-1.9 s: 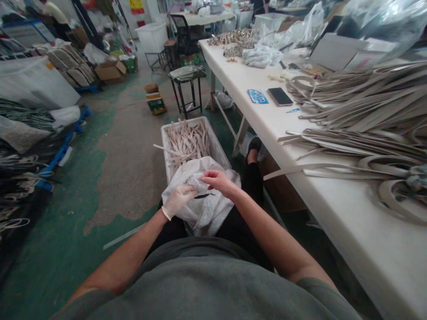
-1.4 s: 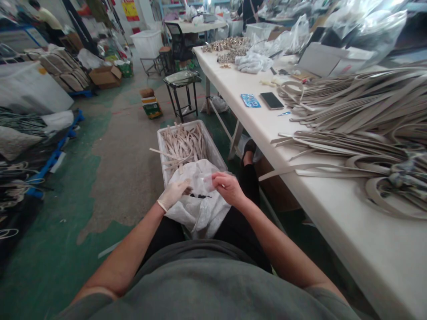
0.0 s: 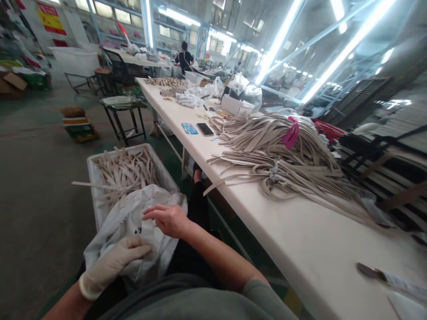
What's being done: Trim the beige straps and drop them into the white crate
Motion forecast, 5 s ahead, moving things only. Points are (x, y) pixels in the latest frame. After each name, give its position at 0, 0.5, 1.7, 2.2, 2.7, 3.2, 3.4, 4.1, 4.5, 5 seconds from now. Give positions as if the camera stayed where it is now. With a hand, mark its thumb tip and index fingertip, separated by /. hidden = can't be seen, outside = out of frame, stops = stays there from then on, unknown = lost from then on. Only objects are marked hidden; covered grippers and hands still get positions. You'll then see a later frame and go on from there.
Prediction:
beige strap: (237, 177) (238, 181) (215, 226) (217, 226) (219, 229) (202, 244) (133, 244) (126, 255) (131, 255) (126, 244)
clear plastic sleeve: (148, 231) (141, 235) (115, 231) (117, 237) (125, 227) (98, 224) (63, 237) (81, 269) (86, 269) (75, 255)
left hand: (155, 249)/(152, 253) (141, 234)/(140, 231) (112, 220)/(113, 220) (120, 222)/(122, 223) (121, 220)/(122, 221) (104, 225)/(108, 226) (92, 243)/(96, 241) (99, 265)/(97, 269) (98, 258)/(104, 264) (92, 248)/(93, 250)
right hand: (157, 220)/(143, 222) (225, 177)/(218, 172) (159, 248)/(152, 250) (159, 249)/(154, 252) (164, 238)/(161, 240) (143, 243)/(136, 226) (127, 250)/(114, 236) (123, 259)/(109, 249) (132, 259)/(125, 246) (138, 245)/(133, 231)

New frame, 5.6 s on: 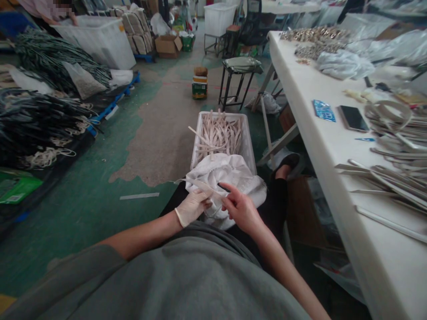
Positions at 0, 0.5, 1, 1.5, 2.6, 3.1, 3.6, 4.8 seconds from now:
beige strap: (212, 199) (215, 198) (211, 196) (210, 217) (244, 226) (241, 239) (242, 155) hidden
clear plastic sleeve: (200, 194) (208, 195) (210, 195) (210, 217) (244, 226) (241, 239) (242, 155) hidden
left hand: (212, 190)/(211, 190) (220, 194)/(217, 195) (222, 195)/(221, 196) (180, 163)/(187, 161) (247, 208)/(250, 202) (227, 205)/(226, 209) (242, 119)/(233, 115) (244, 180)/(241, 180)
right hand: (224, 199)/(220, 185) (226, 200)/(222, 187) (229, 202)/(223, 198) (244, 238)/(244, 249) (251, 194)/(240, 193) (311, 204)/(305, 200) (296, 180)/(293, 181) (243, 166)/(231, 167)

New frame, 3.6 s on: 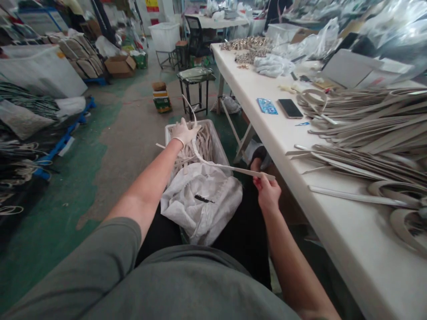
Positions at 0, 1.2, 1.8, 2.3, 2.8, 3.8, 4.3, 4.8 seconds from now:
beige strap: (354, 196) (354, 196) (354, 196) (354, 196) (354, 196) (349, 199) (295, 222) (265, 235)
clear plastic sleeve: hidden (202, 184) (224, 166) (202, 192) (207, 201) (193, 186) (187, 189) (156, 182)
left hand: (199, 129)/(190, 126) (207, 192)/(206, 192) (196, 201)/(200, 202) (197, 188)/(206, 198) (217, 208)/(217, 208) (192, 180)/(197, 184) (186, 183)/(192, 185) (167, 184)/(174, 185)
right hand: (260, 174)/(258, 175) (204, 178)/(195, 181) (253, 118)/(236, 122) (207, 185)/(196, 182) (207, 197)/(199, 192) (286, 188)/(288, 192) (207, 204)/(210, 209) (198, 206)/(205, 217)

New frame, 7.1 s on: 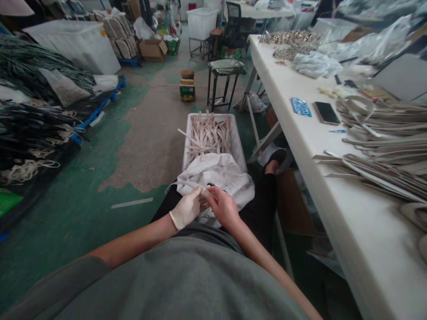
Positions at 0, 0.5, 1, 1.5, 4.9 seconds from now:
beige strap: (203, 191) (198, 193) (201, 228) (218, 227) hidden
clear plastic sleeve: (199, 188) (198, 193) (201, 228) (218, 227) hidden
left hand: (203, 188)/(211, 191) (198, 189)/(207, 194) (189, 161)/(193, 159) unknown
right hand: (207, 197)/(205, 194) (212, 196)/(205, 197) (238, 194)/(228, 201) (240, 166)/(227, 172) (224, 179)/(223, 179)

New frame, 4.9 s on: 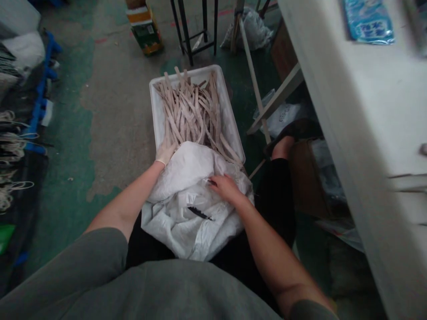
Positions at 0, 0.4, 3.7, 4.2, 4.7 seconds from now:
left hand: (177, 143)/(170, 139) (178, 190)/(166, 169) unknown
right hand: (211, 185)/(210, 183) (208, 199)/(205, 197) outside unknown

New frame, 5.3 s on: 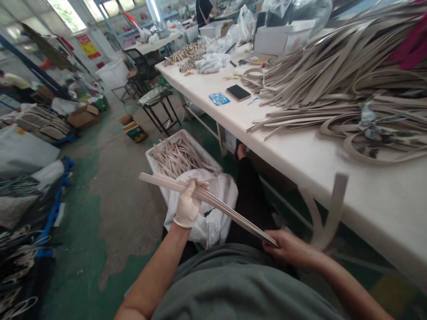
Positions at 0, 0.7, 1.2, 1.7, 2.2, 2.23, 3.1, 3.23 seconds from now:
bunch of beige straps: (244, 222) (211, 205) (211, 203) (226, 239) (229, 240) (229, 240) (284, 209) (262, 220)
left hand: (194, 181)/(195, 180) (186, 190)/(197, 185) (192, 191)/(195, 189) (216, 196)/(219, 193) (230, 209)/(234, 211) (229, 209)/(234, 211) outside (201, 247)/(202, 249)
right hand: (264, 251)/(266, 250) (206, 208)/(205, 204) (212, 204)/(211, 206) (211, 184)/(213, 187) (210, 186)/(211, 188) (210, 187)/(210, 190) (269, 196)/(280, 209) (248, 202)/(254, 210)

